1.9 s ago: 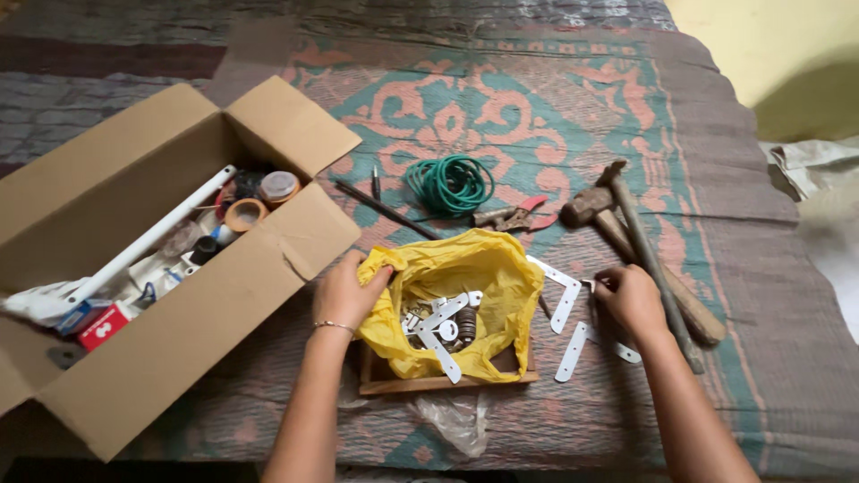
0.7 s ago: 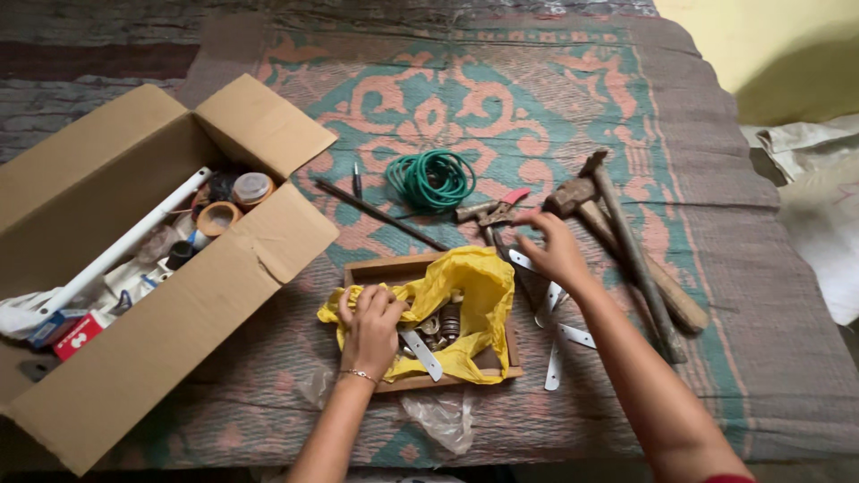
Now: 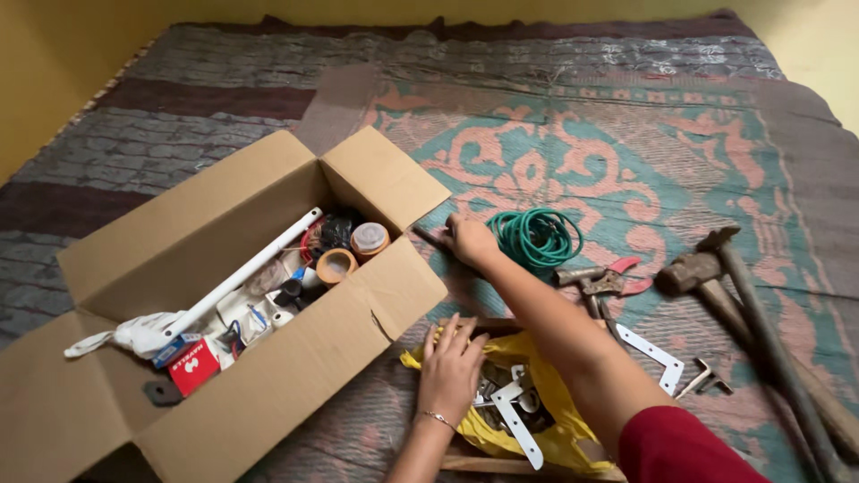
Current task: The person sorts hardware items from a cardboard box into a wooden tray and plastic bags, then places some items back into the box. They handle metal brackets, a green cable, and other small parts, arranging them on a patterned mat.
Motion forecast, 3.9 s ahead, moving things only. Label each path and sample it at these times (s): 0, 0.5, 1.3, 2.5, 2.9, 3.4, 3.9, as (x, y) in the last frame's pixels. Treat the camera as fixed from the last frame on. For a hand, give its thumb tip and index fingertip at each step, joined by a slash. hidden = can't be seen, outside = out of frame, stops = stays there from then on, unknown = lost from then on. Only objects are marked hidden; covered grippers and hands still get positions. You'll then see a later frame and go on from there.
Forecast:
coiled green cable: (536, 239) (527, 238) (771, 214) outside (331, 18) outside outside
yellow plastic bag of hardware: (517, 400) (523, 390) (524, 378) (514, 395) stops
left hand: (482, 355)/(483, 336) (480, 355)/(482, 338) (502, 342)/(494, 312) outside (330, 80)/(353, 59) (335, 32)/(316, 9) outside
right hand: (447, 234)/(450, 226) (529, 275)/(544, 240) (818, 230)/(774, 207) outside/(450, 40) (433, 60)/(401, 122) (465, 75)/(392, 103) (503, 171)/(493, 201)

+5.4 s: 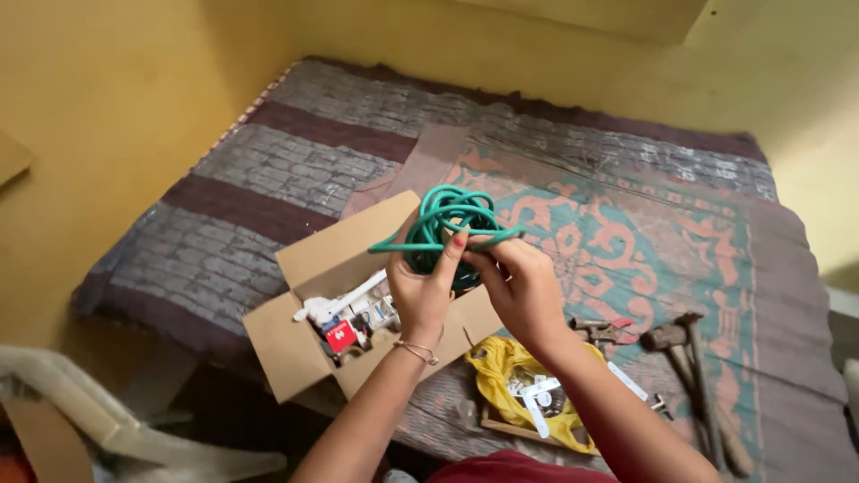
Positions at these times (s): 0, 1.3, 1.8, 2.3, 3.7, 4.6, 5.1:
coiled green cable: (452, 235) (405, 238) (443, 229) (462, 228) (502, 255) (546, 231) (370, 250)
left hand: (461, 234)/(439, 210) (367, 187)/(405, 205) (396, 174)/(430, 197) (416, 171)/(449, 183) (505, 209)/(509, 215) (561, 231)/(563, 196) (367, 258)/(366, 228)
right hand: (471, 261)/(469, 247) (415, 264)/(429, 248) (485, 258)/(491, 242) (515, 274)/(522, 266) (626, 247)/(627, 224) (582, 226)/(619, 166) (385, 241)/(399, 181)

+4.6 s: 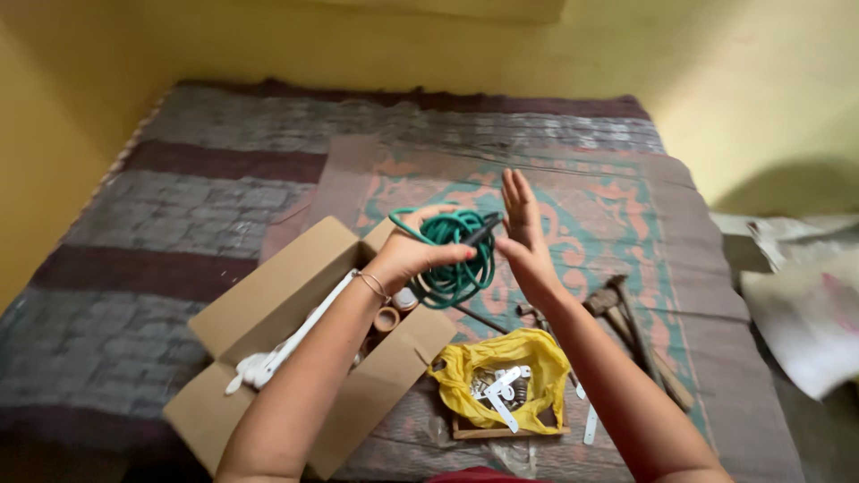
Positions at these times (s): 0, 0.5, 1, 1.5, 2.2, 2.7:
coiled green cable: (454, 256) (254, 344) outside outside outside outside
left hand: (469, 254)/(463, 212) (248, 363)/(245, 313) outside outside outside outside
right hand: (488, 248)/(509, 172) (269, 331)/(270, 250) outside outside outside outside

